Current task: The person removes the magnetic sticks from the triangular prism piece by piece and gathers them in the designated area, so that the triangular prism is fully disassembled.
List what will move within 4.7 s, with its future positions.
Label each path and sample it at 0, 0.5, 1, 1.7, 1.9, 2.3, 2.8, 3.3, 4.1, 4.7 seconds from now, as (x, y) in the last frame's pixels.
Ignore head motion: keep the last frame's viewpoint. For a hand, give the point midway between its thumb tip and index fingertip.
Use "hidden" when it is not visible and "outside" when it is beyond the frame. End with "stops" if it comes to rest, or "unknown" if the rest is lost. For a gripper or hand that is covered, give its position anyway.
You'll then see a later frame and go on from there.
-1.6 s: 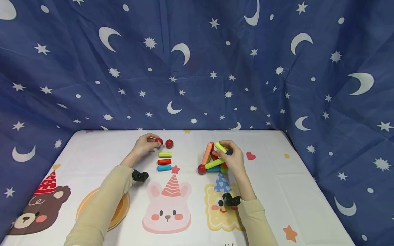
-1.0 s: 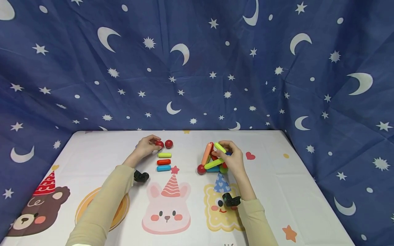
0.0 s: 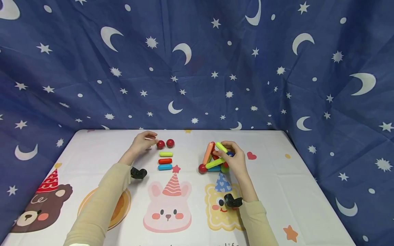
short yellow magnetic stick: (222, 147) (222, 147) (222, 147) (222, 147) (221, 149) (220, 149) (220, 149) (219, 150) (213, 150) (195, 159)
left hand: (157, 138) (163, 131) (193, 136) (214, 147) (216, 147) (219, 147) (224, 152) (224, 152) (218, 150) (199, 159)
right hand: (220, 147) (224, 151) stops

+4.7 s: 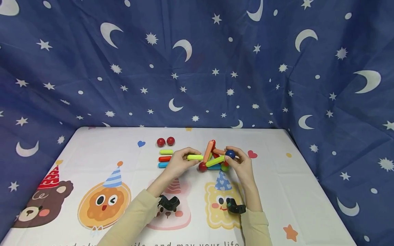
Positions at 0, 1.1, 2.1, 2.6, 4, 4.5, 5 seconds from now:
short yellow magnetic stick: (195, 157) (163, 173) stops
left hand: (199, 158) (165, 173) (167, 170) (166, 170) (200, 152) (208, 155) (207, 156)

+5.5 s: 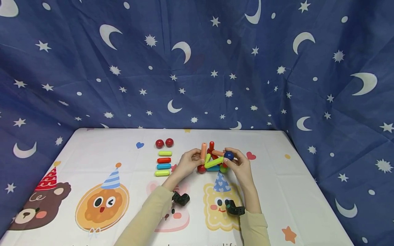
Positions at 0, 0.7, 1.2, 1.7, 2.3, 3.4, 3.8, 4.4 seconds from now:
long orange magnetic stick: (203, 152) (202, 152) (200, 151) (196, 149) (186, 148) (146, 153) stops
left hand: (204, 157) (202, 157) (201, 156) (198, 153) (185, 152) (145, 155) (142, 156) (141, 155)

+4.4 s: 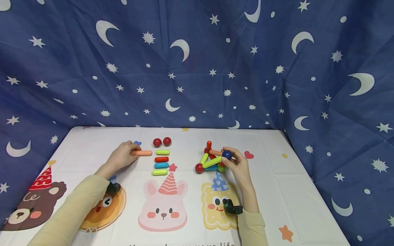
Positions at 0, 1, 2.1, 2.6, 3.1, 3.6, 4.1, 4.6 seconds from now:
left hand: (139, 154) (138, 147) (166, 133) (187, 136) (202, 141) (209, 144) stops

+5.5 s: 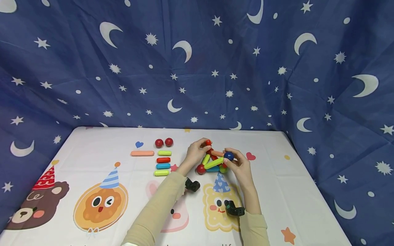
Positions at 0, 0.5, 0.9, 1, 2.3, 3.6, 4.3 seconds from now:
short red magnetic stick: (208, 143) (203, 140) (203, 140) (202, 140) (167, 167) (161, 179) (162, 174)
left hand: (210, 144) (206, 141) (205, 140) (204, 140) (170, 168) (161, 180) (162, 174)

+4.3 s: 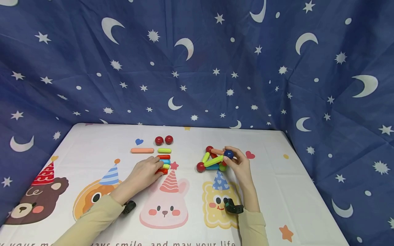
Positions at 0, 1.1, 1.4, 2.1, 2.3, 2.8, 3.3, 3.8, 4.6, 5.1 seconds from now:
blue magnetic ball: (228, 154) (228, 154) (228, 154) (229, 155) (229, 155) (229, 154) (226, 151) (223, 147) (220, 144) (212, 141)
left hand: (162, 172) (187, 158) (211, 153) (232, 155) (231, 155) (231, 155) (229, 151) (225, 146) (221, 143) (212, 139)

